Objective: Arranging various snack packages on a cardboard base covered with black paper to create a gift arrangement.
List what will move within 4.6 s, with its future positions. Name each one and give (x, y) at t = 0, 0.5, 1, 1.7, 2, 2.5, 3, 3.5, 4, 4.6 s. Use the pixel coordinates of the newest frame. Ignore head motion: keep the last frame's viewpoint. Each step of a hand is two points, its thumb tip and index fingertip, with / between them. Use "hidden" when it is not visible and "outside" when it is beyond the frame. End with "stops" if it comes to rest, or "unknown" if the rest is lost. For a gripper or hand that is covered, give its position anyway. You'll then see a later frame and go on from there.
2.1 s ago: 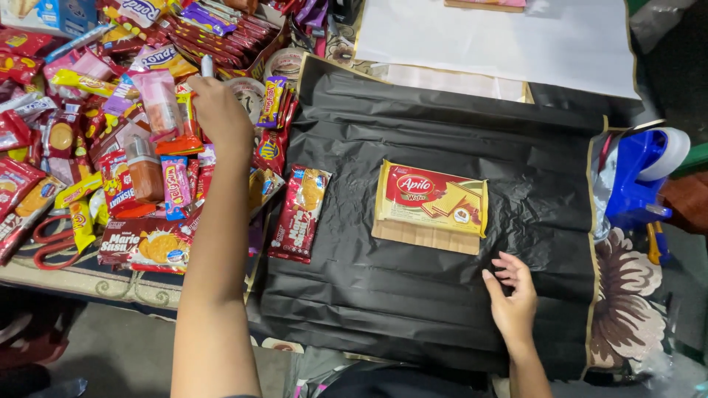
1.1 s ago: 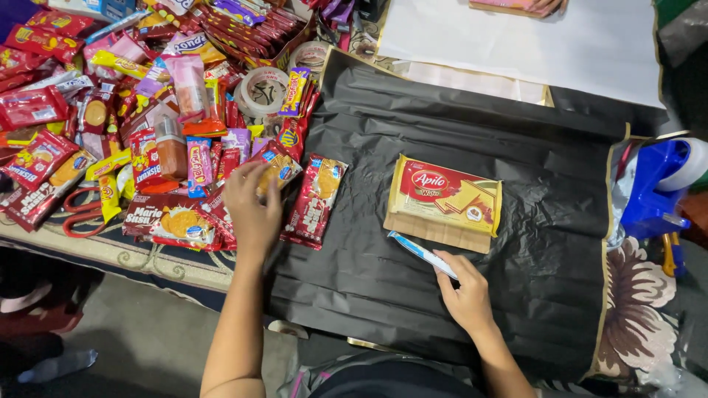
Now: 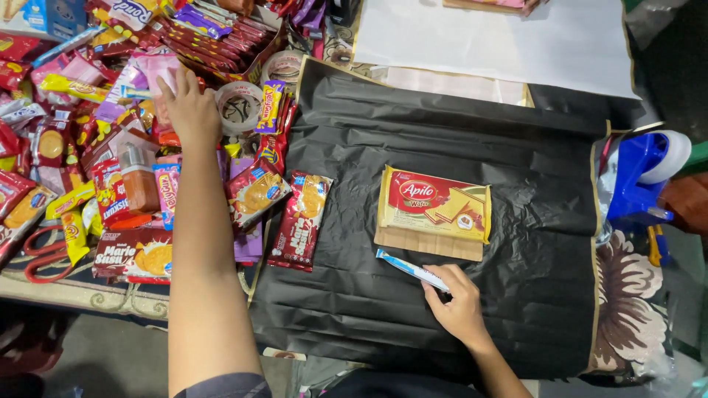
blue and white wafer roll stick: (414, 271) (415, 271) (414, 271) (412, 276) (425, 256) (416, 238) (422, 239) stops
blue and white wafer roll stick: hidden hidden hidden (305, 120) (367, 192) (377, 233) (400, 252) (421, 257) (423, 252) (422, 252)
pink snack packet: (161, 86) (152, 103) (142, 107) (206, 91) (213, 96) stops
left hand: (214, 99)/(210, 105) (199, 91)/(193, 87) (190, 92)/(191, 87) (276, 97)/(268, 79) (329, 174)/(324, 162) (342, 218)/(337, 211) (369, 237)/(362, 228) (386, 244)/(381, 234) (380, 240)/(380, 236) (384, 231)/(377, 230)
right hand: (426, 283)/(426, 267) (426, 283)/(426, 268) (426, 283)/(426, 269) (422, 288)/(421, 276) (443, 266)/(441, 255) (432, 242)/(436, 236) (451, 254)/(449, 247) (438, 271)/(448, 254) (448, 261)/(448, 253) (443, 261)/(444, 252)

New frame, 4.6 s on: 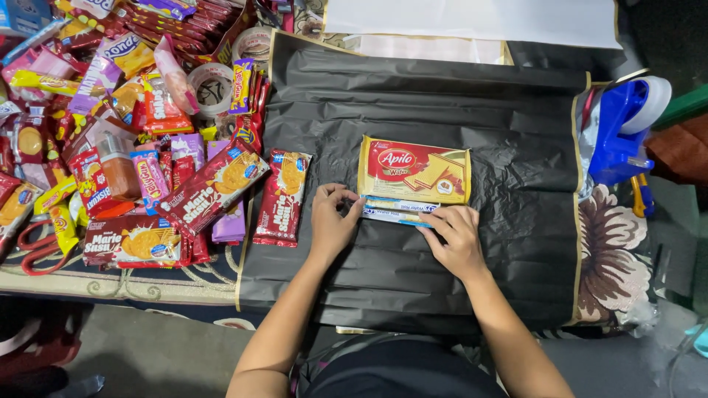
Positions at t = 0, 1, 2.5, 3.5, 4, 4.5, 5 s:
left hand: (362, 200)/(355, 200) (359, 196)/(353, 199) (376, 218)/(365, 202) stops
right hand: (421, 225)/(421, 216) (421, 224)/(419, 218) (422, 222)/(436, 212) stops

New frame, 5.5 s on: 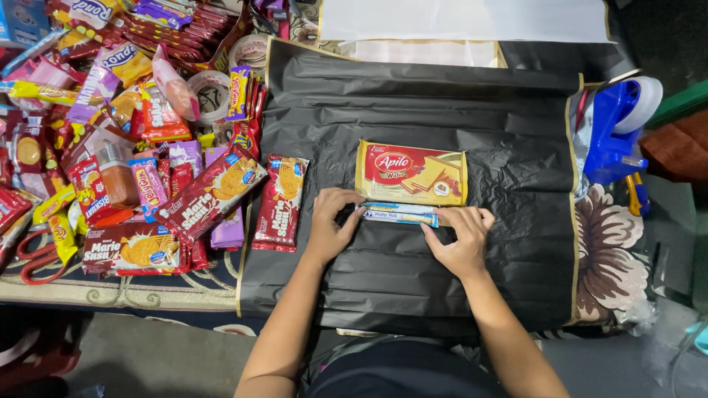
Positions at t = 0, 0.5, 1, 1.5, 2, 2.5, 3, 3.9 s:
left hand: (364, 207)/(364, 203) (360, 202)/(357, 203) (363, 205)/(356, 203) (383, 237)/(358, 178) (382, 232)/(360, 180) (380, 225)/(360, 180) (380, 228)/(362, 180) (381, 230)/(353, 174)
right hand: (422, 223)/(434, 212) (422, 224)/(434, 213) (424, 224)/(434, 214) (436, 217)/(454, 202) (448, 208)/(459, 191) (446, 208)/(458, 191) (431, 219)/(453, 195) (419, 225)/(447, 196)

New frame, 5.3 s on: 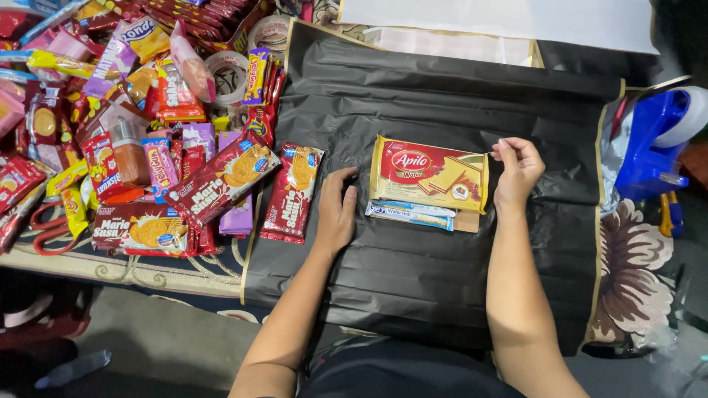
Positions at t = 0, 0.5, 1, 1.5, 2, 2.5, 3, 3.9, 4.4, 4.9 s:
dark red Marie Susu biscuit pack: (223, 179) (223, 179) (223, 179) (222, 178) (213, 169) (217, 166) (232, 157) (249, 154) (277, 137) (355, 138)
red Choki Stix packet: hidden hidden hidden hidden hidden hidden hidden hidden (240, 158) (256, 155)
left hand: (350, 187)/(356, 170) (354, 177)/(355, 165) (337, 169)/(336, 160) (302, 165)/(286, 160) (293, 163)/(269, 154) (218, 186)/(196, 195) (233, 174)/(208, 182) (275, 162)/(234, 157) (297, 165)/(263, 149) (315, 162)/(293, 147)
right hand: (501, 141)/(503, 140) (497, 133)/(498, 136) (496, 133)/(497, 134) (496, 132)/(496, 134) (494, 133)/(495, 133) stops

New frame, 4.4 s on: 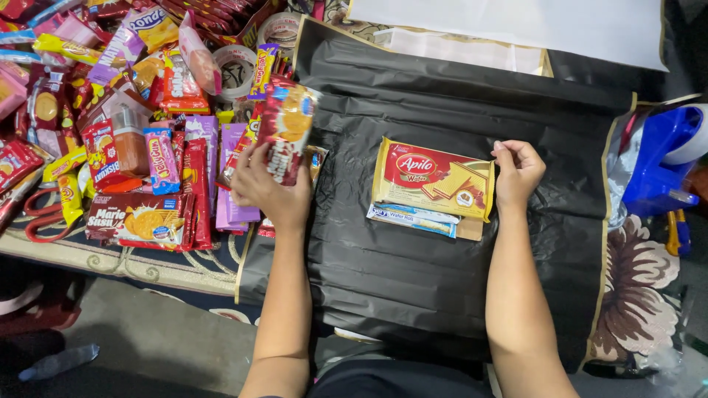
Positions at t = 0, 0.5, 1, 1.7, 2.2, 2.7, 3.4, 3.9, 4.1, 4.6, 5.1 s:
dark red Marie Susu biscuit pack: (283, 133) (363, 138) stops
red Choki Stix packet: (243, 155) (259, 152) (251, 150) (253, 144) (333, 148) (408, 153) (392, 153) (364, 100) (339, 82) (351, 114) (378, 168)
left hand: (301, 165)/(267, 146) (319, 162)/(297, 147) (284, 163)/(252, 152) (277, 168)/(229, 159) (365, 189)/(325, 158) (398, 171)/(390, 156) (377, 152)/(372, 135) (361, 145)/(345, 135) (318, 126)/(310, 115) (342, 125)/(315, 109) (369, 146)/(367, 138)

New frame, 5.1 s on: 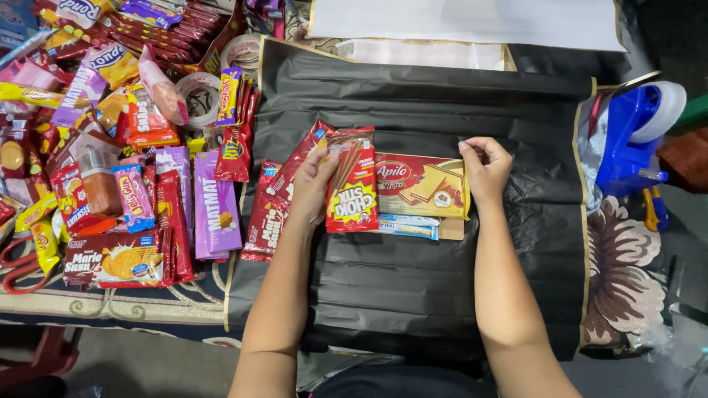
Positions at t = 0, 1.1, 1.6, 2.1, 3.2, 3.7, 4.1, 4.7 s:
red Choki Stix packet: (351, 180) (365, 187) (367, 187) (367, 188) (369, 188) (369, 186) (375, 196) (404, 218)
left hand: (339, 159)/(337, 151) (361, 173)/(350, 156) (362, 174)/(351, 156) (363, 174)/(351, 157) (363, 175)/(351, 159) (367, 182)/(350, 151) (367, 186)/(365, 165) (385, 217)/(401, 182)
right hand: (463, 144)/(464, 142) (462, 145)/(463, 144) (461, 145)/(463, 143) (462, 145)/(464, 143) (461, 145)/(463, 143) (461, 145)/(463, 144) (477, 139)/(478, 138) (442, 186)/(439, 159)

